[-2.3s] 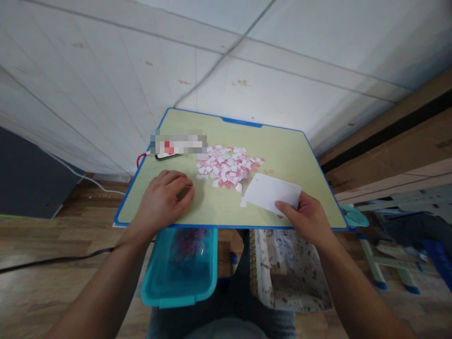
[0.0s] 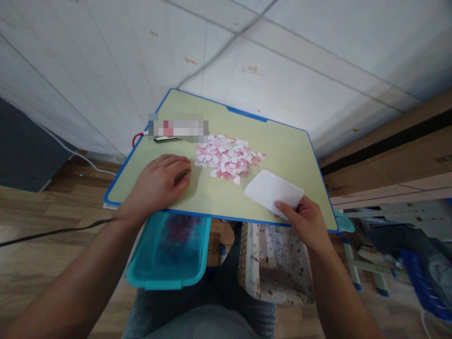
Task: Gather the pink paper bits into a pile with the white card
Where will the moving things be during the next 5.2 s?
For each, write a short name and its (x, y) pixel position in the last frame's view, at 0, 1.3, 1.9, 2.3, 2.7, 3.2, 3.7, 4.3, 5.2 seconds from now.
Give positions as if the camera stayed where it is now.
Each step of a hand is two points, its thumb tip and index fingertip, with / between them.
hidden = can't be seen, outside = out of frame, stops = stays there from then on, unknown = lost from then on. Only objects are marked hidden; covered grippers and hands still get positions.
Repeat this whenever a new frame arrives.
white card: (273, 193) (233, 207) (246, 205) (266, 189) (259, 181) (254, 183) (247, 193) (232, 202) (219, 214)
left hand: (188, 177)/(193, 172) (180, 175)/(189, 170) (180, 174)/(189, 170) (180, 174)/(188, 170) (180, 174)/(189, 170) (180, 174)/(189, 170) (179, 174)/(189, 170) (177, 173)/(186, 169) (173, 171)/(182, 167)
right hand: (277, 203)/(278, 200) (238, 218)/(238, 209) (249, 218)/(249, 207) (266, 200)/(272, 192) (261, 196)/(265, 188) (255, 194)/(259, 187) (248, 207)/(250, 200) (233, 216)/(235, 205) (224, 222)/(222, 213)

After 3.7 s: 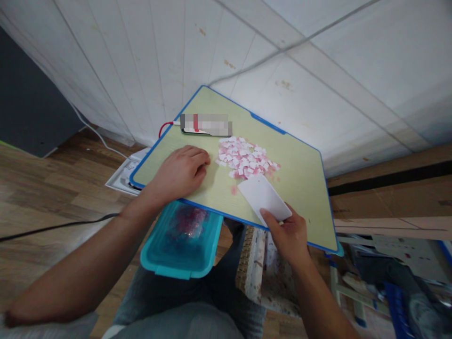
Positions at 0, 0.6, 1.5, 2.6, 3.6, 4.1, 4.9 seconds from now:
white card: (263, 199) (248, 204) (236, 213) (307, 170) (280, 174) (294, 187) (297, 193)
pile of pink and white paper bits: (245, 158) (245, 158) (245, 158) (245, 158) (241, 166) stops
right hand: (264, 212)/(265, 206) (249, 218)/(249, 208) (241, 222)/(238, 214) (306, 179)/(306, 177) (284, 184)/(282, 178) (296, 197)/(294, 189) (300, 203)/(299, 195)

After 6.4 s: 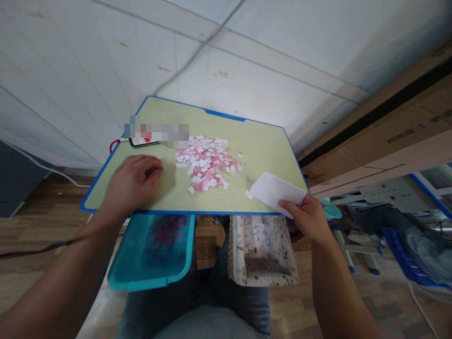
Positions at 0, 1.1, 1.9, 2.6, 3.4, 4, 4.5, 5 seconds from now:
white card: (278, 194) (285, 203) (290, 214) (253, 188) (259, 186) (287, 199) hidden hidden
right hand: (280, 201)/(279, 193) (288, 215)/(286, 201) (296, 227)/(293, 213) (261, 202)/(258, 190) (266, 194)/(263, 187) (294, 210)/(291, 201) unknown

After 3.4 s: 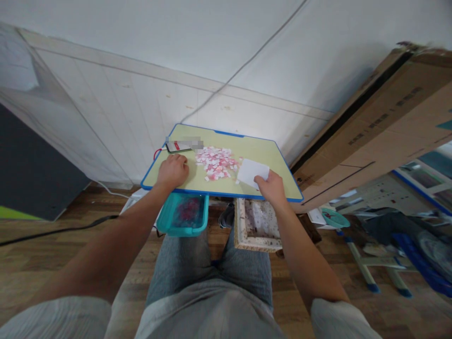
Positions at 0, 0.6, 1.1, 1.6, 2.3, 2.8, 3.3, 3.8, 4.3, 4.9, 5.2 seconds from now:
white card: (253, 173) (274, 181) hidden hidden (260, 177) (262, 181) (273, 179) (266, 178) (269, 179) (273, 186) (264, 182)
right hand: (257, 177)/(256, 175) (278, 187)/(278, 184) unknown

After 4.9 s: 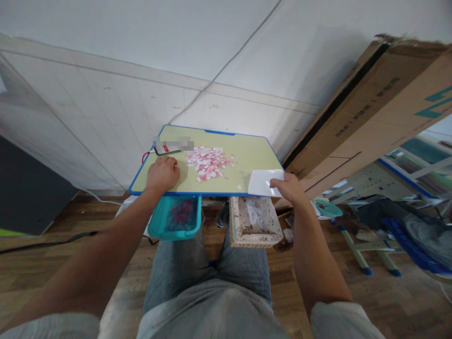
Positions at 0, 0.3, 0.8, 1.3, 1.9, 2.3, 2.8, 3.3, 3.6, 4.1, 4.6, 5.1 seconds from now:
white card: (266, 183) (256, 180) (261, 181) (268, 172) (248, 165) (241, 162) (233, 165) (231, 162) (232, 167) (227, 162) (231, 166) (228, 163)
right hand: (271, 184)/(270, 185) (263, 182)/(262, 183) (265, 184)/(264, 183) (272, 178)/(274, 177) (252, 171)/(255, 167) (245, 169)/(247, 165) (239, 171)/(240, 168) (238, 168)/(239, 165) (240, 172)/(240, 169) (234, 167)/(235, 161) (238, 170)/(239, 167) (234, 167)/(236, 162)

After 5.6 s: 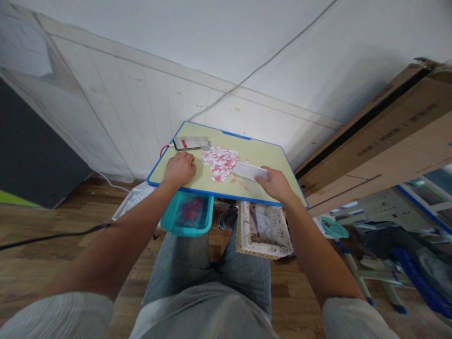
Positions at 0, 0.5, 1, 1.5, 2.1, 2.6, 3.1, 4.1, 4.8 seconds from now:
white card: (251, 172) (252, 174) (262, 179) (242, 179) (243, 169) (261, 180) (245, 184) (211, 183) (214, 182)
right hand: (258, 178)/(259, 175) (258, 179)/(259, 178) (266, 185)/(267, 187) (248, 184)/(248, 185) (246, 175)/(248, 175) (264, 187)/(266, 188) (251, 193)/(251, 194) (219, 191)/(220, 191) (219, 193)/(222, 194)

